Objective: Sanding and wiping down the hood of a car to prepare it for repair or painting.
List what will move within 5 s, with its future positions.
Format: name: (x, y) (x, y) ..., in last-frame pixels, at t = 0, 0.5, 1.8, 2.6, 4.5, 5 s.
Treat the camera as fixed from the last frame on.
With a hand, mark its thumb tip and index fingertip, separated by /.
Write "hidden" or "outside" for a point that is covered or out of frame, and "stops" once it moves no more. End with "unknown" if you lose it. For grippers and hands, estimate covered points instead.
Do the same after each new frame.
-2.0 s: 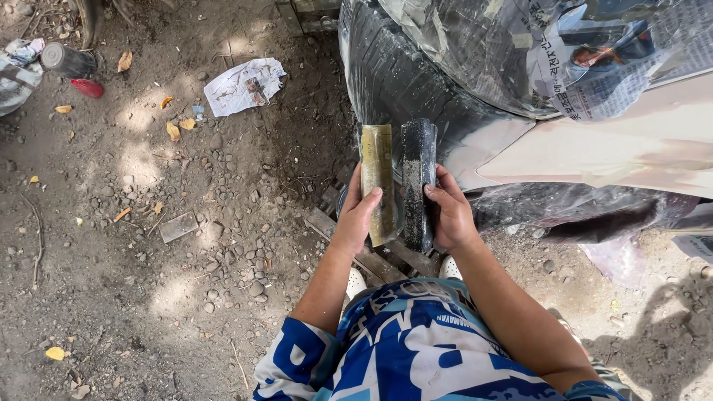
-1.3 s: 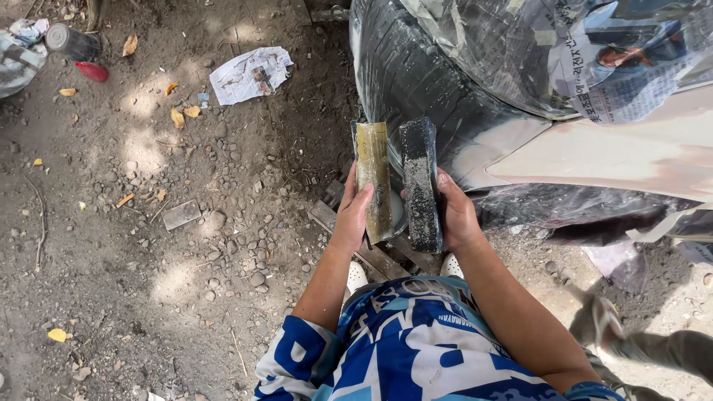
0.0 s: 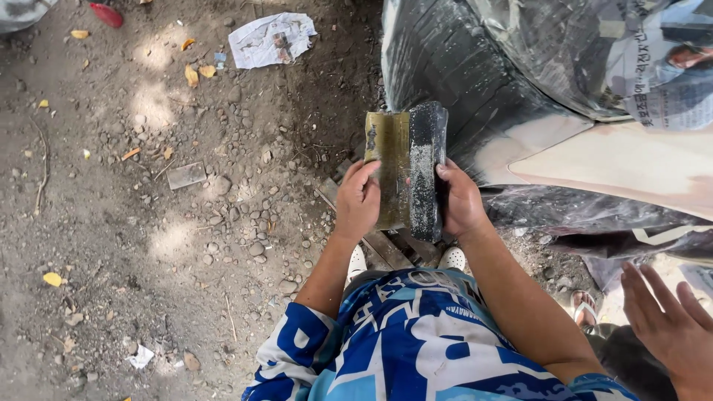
black sanding block: (427, 172) (421, 170) (415, 194) (430, 192) hidden (338, 262)
yellowish sandpaper sheet: (388, 167) (331, 167) (688, 287) hidden hidden hidden
left hand: (372, 181)/(377, 163) (328, 172)/(327, 161) (638, 264)/(681, 271) (641, 264)/(708, 257) unknown
right hand: (441, 165)/(420, 156) (422, 171)/(421, 149) (413, 189)/(414, 173) (430, 190)/(432, 170) outside unknown

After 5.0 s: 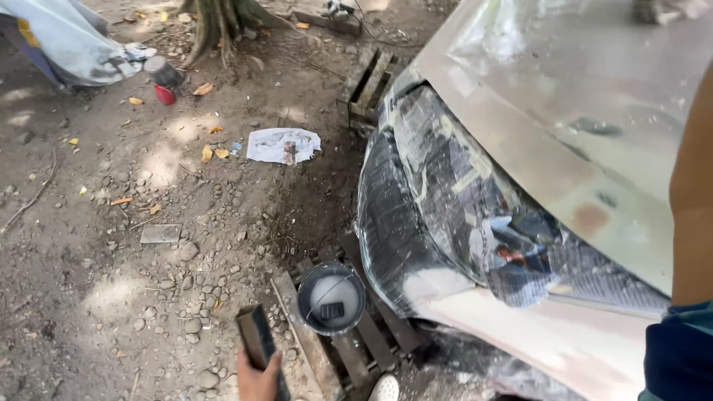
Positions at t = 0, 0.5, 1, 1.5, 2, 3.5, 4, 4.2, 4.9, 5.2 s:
black sanding block: (261, 350) (273, 317) (265, 332) (318, 304) (323, 305) (344, 290) (410, 236) (477, 178) outside outside
beige cloth rag: hidden (457, 138) (365, 321) (334, 291) (363, 277) (362, 282) (461, 247) outside outside outside
left hand: (280, 354)/(251, 343) (283, 322)/(273, 299) (272, 336)/(268, 320) (320, 302)/(324, 297) (324, 302)/(323, 293) (344, 285)/(344, 283) (406, 238)/(412, 236) (485, 197)/(467, 172) outside outside

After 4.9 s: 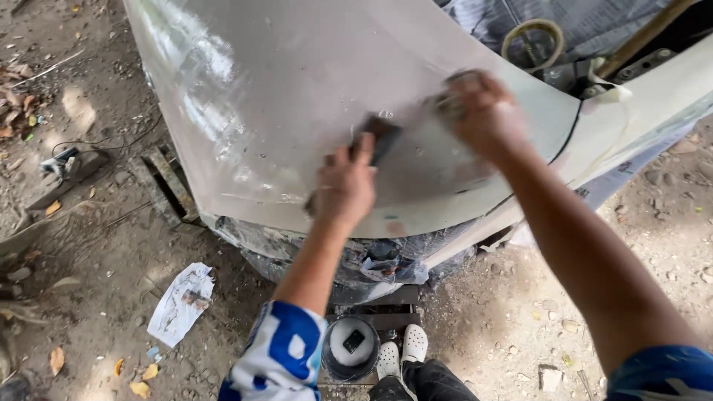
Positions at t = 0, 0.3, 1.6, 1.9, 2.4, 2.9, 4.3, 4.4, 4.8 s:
black sanding block: (359, 159) (360, 96) (385, 122) (384, 82) (387, 92) (402, 118) (331, 50) (337, 48) (334, 37)
beige cloth rag: (455, 96) (485, 91) (423, 64) (485, 40) (481, 35) (479, 37) (481, 39) (480, 33) (484, 34)
left hand: (371, 171)/(363, 136) (382, 108)/(371, 73) (432, 98)/(419, 64) (422, 75)/(417, 37) (419, 86)/(411, 47) (431, 113)/(432, 68) (372, 42)/(360, 6) (376, 45)/(366, 6) (368, 28)/outside
right hand: (447, 121)/(450, 87) (476, 119)/(478, 82) (438, 62)/(432, 34) (486, 48)/(490, 22) (481, 55)/(482, 25) (478, 51)/(480, 25) (480, 55)/(481, 22) stops

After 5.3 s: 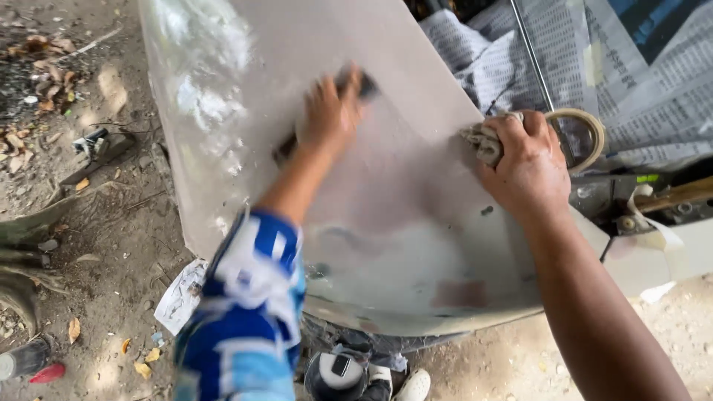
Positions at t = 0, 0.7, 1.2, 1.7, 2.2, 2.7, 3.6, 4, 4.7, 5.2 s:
black sanding block: (325, 117) (316, 96) (312, 79) (318, 70) (331, 93) (364, 155) (344, 169) (321, 130) (300, 139) (295, 101)
beige cloth rag: (487, 143) (486, 138) (489, 141) (492, 126) (489, 129) (491, 125) (493, 121) (491, 120) (488, 121) (485, 122)
left hand: (366, 114)/(357, 71) (362, 94)/(354, 52) (355, 69)/(343, 30) (360, 61)/(345, 22) (372, 88)/(363, 49) (392, 135)/(388, 94) (388, 163)/(382, 119) (368, 132)/(360, 94) (343, 134)/(331, 95) (339, 92)/(323, 51)
right hand: (481, 154)/(492, 119) (483, 155)/(489, 120) (486, 156)/(492, 119) (485, 149)/(492, 115) (489, 144)/(495, 110) (485, 143)/(495, 108) (490, 138)/(497, 109) (487, 136)/(496, 107) stops

